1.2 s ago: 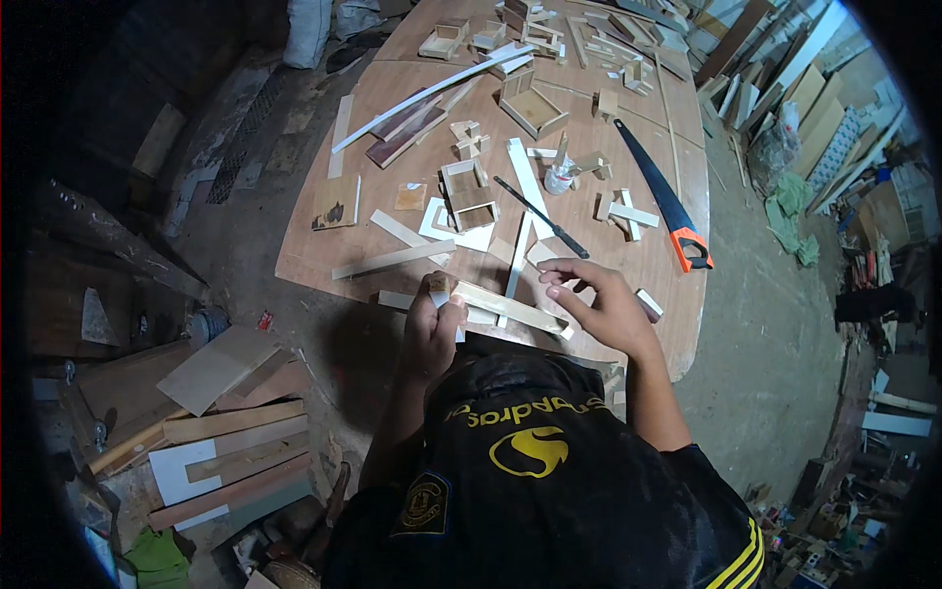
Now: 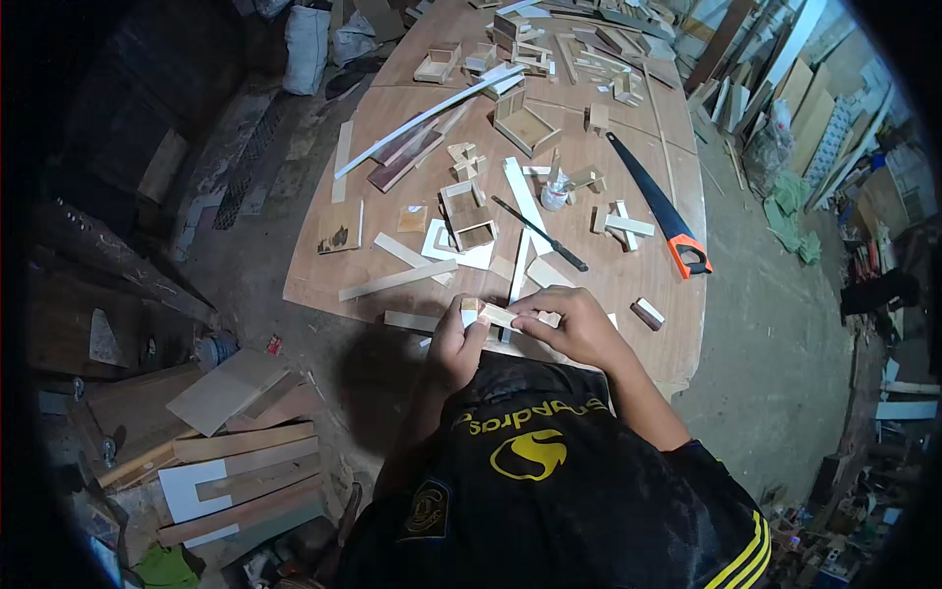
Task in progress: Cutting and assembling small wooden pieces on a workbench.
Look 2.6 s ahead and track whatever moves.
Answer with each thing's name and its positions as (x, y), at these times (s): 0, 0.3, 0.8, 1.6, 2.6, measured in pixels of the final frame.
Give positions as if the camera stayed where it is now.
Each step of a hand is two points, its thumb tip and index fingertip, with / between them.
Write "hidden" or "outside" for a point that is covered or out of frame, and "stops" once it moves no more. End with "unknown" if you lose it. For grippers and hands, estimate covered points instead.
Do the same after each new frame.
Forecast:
white-faced wooden strip: (469, 315) (463, 315) (473, 321) (616, 394) (640, 453)
pale bare wooden stick: (509, 320) (500, 319) (505, 329) (650, 414) (662, 450)
left hand: (477, 318)/(482, 309) (472, 320)/(473, 312) (485, 327)/(483, 320) (622, 402)/(616, 397) (653, 435)/(657, 413)
right hand: (524, 323)/(516, 310) (514, 325)/(510, 313) (520, 335)/(516, 324) (661, 423)/(661, 410) (674, 457)/(671, 442)

